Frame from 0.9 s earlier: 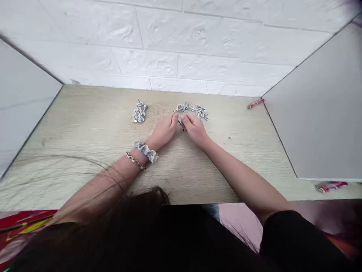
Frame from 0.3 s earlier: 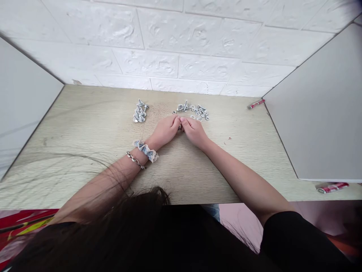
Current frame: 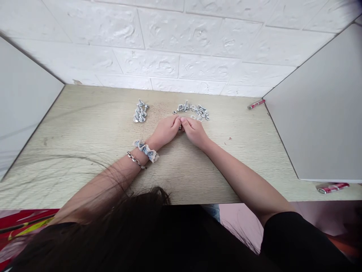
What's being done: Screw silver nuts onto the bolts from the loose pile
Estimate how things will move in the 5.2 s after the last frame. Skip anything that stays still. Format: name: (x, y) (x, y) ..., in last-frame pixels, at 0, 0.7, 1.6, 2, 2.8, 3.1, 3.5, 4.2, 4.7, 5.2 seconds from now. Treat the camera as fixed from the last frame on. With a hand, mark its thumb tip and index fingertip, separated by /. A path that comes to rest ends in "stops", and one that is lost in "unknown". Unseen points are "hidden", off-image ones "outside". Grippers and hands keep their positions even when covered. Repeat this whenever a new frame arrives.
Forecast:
silver bolt: (180, 127) hidden hidden (178, 136) (183, 130) (183, 128) (182, 121) (182, 116) (182, 118) (182, 120)
left hand: (179, 118)/(178, 127) (180, 119)/(179, 127) (180, 119)/(179, 128) (180, 119)/(179, 128) (177, 118)/(181, 119) (177, 118)/(181, 120) (182, 124)/(186, 120) (181, 117)/(181, 115) (181, 116)/(181, 118) (180, 115)/(180, 119)
right hand: (181, 118)/(182, 129) (181, 118)/(182, 129) (181, 119)/(184, 130) (182, 119)/(182, 129) (178, 133)/(181, 132) (178, 130)/(178, 130) (182, 120)/(182, 121) (187, 111)/(183, 122) (181, 115)/(184, 124) (183, 117)/(184, 122)

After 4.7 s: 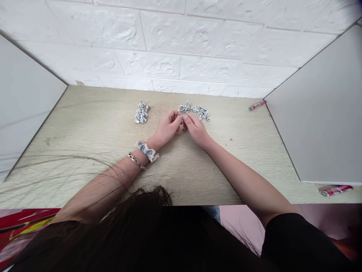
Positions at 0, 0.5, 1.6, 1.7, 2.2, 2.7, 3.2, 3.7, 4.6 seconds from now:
right hand: (182, 116)/(184, 125) (184, 117)/(185, 123) (180, 120)/(184, 128) (180, 119)/(183, 129) (180, 126)/(180, 121) (180, 121)/(182, 128) stops

